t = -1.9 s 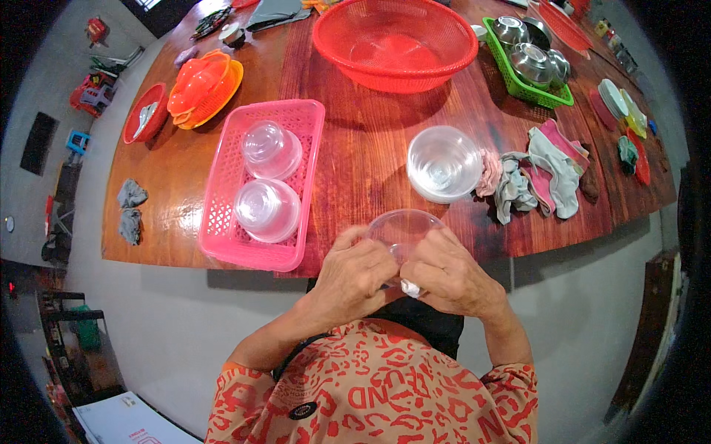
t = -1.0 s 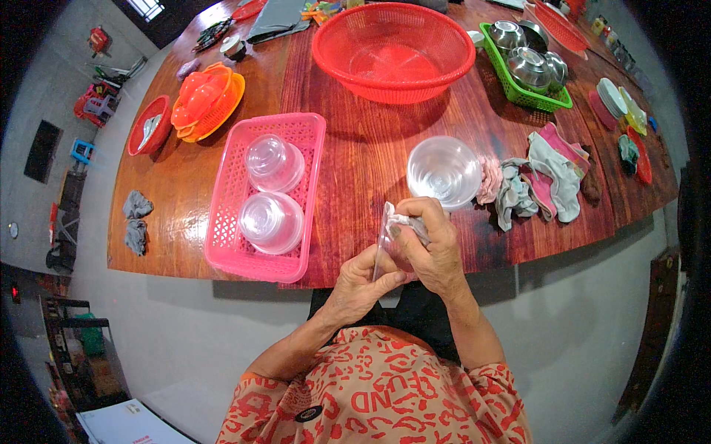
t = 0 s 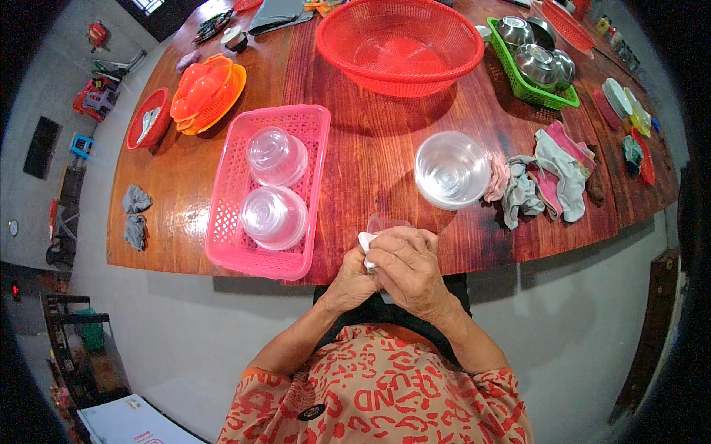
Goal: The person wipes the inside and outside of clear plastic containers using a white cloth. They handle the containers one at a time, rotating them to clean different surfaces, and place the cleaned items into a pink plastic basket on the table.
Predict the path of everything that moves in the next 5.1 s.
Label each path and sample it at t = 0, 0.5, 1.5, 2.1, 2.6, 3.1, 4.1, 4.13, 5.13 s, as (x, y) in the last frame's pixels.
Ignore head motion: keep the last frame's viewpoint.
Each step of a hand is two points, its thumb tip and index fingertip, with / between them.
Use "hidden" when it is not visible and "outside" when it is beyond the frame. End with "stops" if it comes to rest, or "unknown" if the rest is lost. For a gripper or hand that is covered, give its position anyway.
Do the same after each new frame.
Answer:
clear plastic container: (391, 246) (397, 256) (392, 253) (388, 251) (388, 250) (397, 269) (388, 263) (386, 263) (386, 254)
small white cloth: (369, 249) (390, 230) (380, 256) (377, 255) (375, 273) (413, 233) (397, 230) (391, 233) (375, 252)
left hand: (400, 272)/(396, 244) (405, 287)/(403, 283) (400, 283)/(399, 264) (398, 287)/(395, 274) (396, 294)/(396, 271) (400, 311)/(391, 307) (400, 295)/(384, 288) (399, 293)/(385, 283) (392, 291)/(389, 270)
right hand: (377, 267)/(374, 251) (397, 238)/(395, 226) (381, 269)/(382, 249) (383, 270)/(383, 243) (383, 278)/(378, 264) (410, 237)/(405, 224) (397, 243)/(399, 223) (393, 250)/(395, 229) (384, 274)/(382, 256)

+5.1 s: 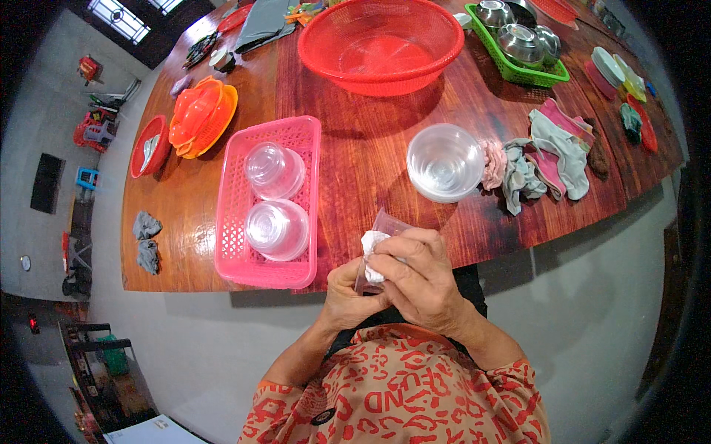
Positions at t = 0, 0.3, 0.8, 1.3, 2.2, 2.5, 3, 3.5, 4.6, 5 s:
clear plastic container: (387, 253) (396, 270) (391, 270) (393, 260) (384, 266) (390, 266) (394, 269) (385, 254) (373, 245) (369, 244)
small white cloth: (373, 253) (397, 229) (378, 251) (397, 219) (384, 231) (394, 228) (401, 227) (366, 255) (404, 215) (392, 234)
left hand: (397, 290)/(392, 269) (403, 308)/(383, 305) (407, 292)/(399, 263) (410, 296)/(386, 284) (400, 296)/(381, 288) (403, 302)/(383, 296) (401, 317)/(382, 301) (394, 296)/(387, 273) (383, 284)/(364, 276) (383, 277)/(366, 272)
right hand: (385, 274)/(380, 256) (408, 240)/(397, 230) (388, 261)/(381, 248) (401, 235)/(396, 216) (398, 245)/(387, 232) (404, 242)/(395, 228) (405, 237)/(396, 230) (381, 266)/(372, 247) (408, 228)/(401, 211) (402, 247)/(393, 226)

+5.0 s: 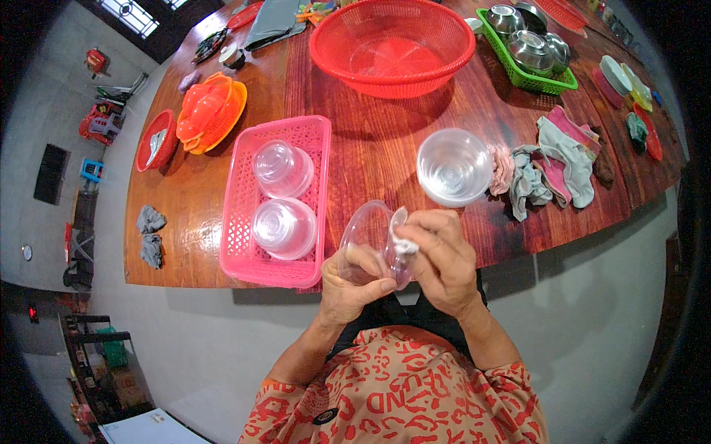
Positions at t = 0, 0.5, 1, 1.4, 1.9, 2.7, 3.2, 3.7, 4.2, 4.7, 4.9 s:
small white cloth: (401, 236) (387, 262) (412, 217) (405, 255) (399, 228) (404, 228) (410, 228) (412, 255) (388, 237) (415, 262) (433, 243)
left hand: (390, 278)/(373, 274) (363, 248)/(369, 252) (347, 243)/(361, 260) (340, 237)/(357, 258) (359, 235)/(369, 254) (384, 260)/(386, 270) (365, 253)/(376, 265) (354, 238)/(367, 255) (363, 230)/(382, 233) (354, 229)/(372, 240) (352, 231)/(372, 242)
right hand: (410, 250)/(402, 229) (398, 272)/(389, 253) (411, 242)/(414, 207) (409, 273)/(405, 247) (406, 247)/(400, 226) (414, 243)/(406, 225) (414, 237)/(414, 214) (412, 268)/(421, 239) (389, 260)/(382, 243) (416, 276)/(414, 264) (436, 254)/(434, 234)

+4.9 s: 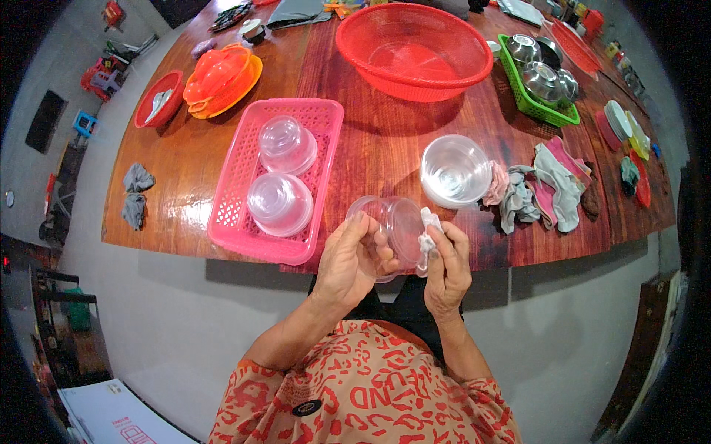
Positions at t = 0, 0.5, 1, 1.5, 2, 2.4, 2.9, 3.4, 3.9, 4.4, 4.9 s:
clear plastic container: (388, 234) (391, 230) (396, 251) (380, 226) (282, 206) (278, 201) stops
clear plastic container: (455, 170) (455, 170) (455, 170) (455, 170) (455, 170) (455, 170) (455, 170) (455, 170) (452, 168) (451, 160) (443, 194)
small white cloth: (428, 238) (406, 259) (395, 218) (422, 253) (340, 237) (314, 224) (318, 228) (443, 253) (473, 220) stops
left hand: (353, 213)/(370, 227) (364, 218)/(381, 230) (370, 244)/(389, 269) (333, 219)/(350, 241) (242, 196)/(258, 184) (245, 191)/(259, 187) (246, 190)/(252, 186) (382, 180)/(375, 179) (414, 164)/(403, 170) (412, 151)/(402, 159) (398, 193)/(391, 198)
right hand: (429, 249)/(430, 229) (400, 274)/(399, 258) (405, 231)/(400, 218) (418, 240)/(409, 224) (328, 227)/(320, 191) (300, 211)/(302, 189) (313, 221)/(313, 192) (445, 246)/(441, 237) (475, 208)/(471, 208) (479, 210)/(475, 209) (486, 210)/(481, 204)

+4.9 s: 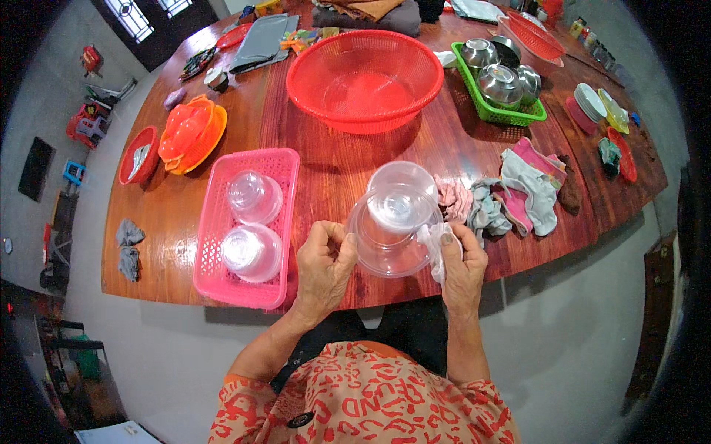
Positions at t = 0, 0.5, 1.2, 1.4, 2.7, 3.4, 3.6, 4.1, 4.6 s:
clear plastic container: (393, 231) (368, 290) (344, 283) (358, 285) (355, 289) (350, 287) (348, 288) (352, 290) (346, 290)
small white cloth: (435, 246) (408, 295) (390, 282) (369, 280) (350, 282) (342, 273) (329, 300) (348, 287) (341, 293)
left hand: (351, 236)/(345, 241) (340, 309)/(327, 260) (316, 301)/(334, 239) (334, 302)/(348, 242) (305, 263)/(340, 245) (310, 268)/(344, 251) (296, 263)/(343, 250) (305, 261)/(340, 248) (301, 260)/(334, 248)
right hand: (443, 237)/(440, 230) (407, 284)/(405, 280) (389, 287)/(390, 268) (375, 299)/(372, 284) (358, 285)/(360, 277) (342, 295)/(333, 268) (334, 313)/(316, 293) (362, 302)/(356, 285) (353, 322)/(335, 308)

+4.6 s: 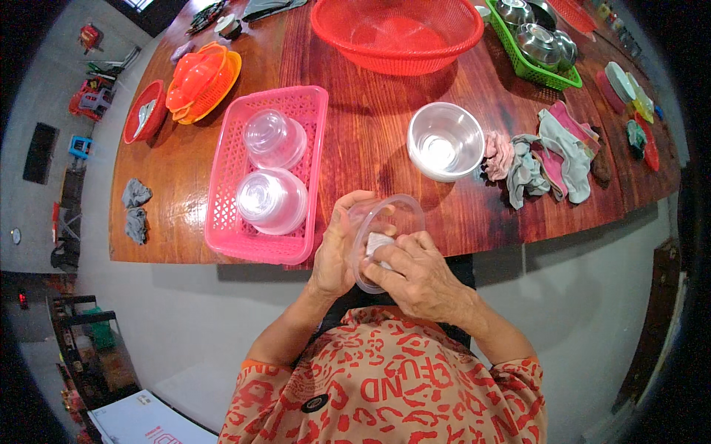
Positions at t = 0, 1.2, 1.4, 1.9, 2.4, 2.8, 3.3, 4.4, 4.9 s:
clear plastic container: (387, 242) (388, 237) (388, 239) (388, 239) (394, 230) (395, 236) (396, 238) (382, 228) (383, 228)
small white cloth: (378, 246) (379, 215) (367, 247) (373, 229) (390, 205) (402, 221) (393, 223) (356, 256) (369, 212)
left hand: (333, 206)/(369, 195) (336, 220)/(373, 190) (333, 219)/(374, 197) (332, 217)/(376, 199) (345, 208)/(379, 188) (348, 215)/(385, 203) (349, 210)/(391, 203) (317, 226)/(372, 191) (326, 225)/(375, 201)
right hand: (389, 280)/(371, 263) (389, 245)/(385, 212) (382, 270)/(369, 250) (383, 245)/(380, 233) (403, 221)/(398, 198) (413, 256)/(408, 245) (406, 256)/(403, 245) (368, 268)/(361, 254) (365, 217)/(365, 195)

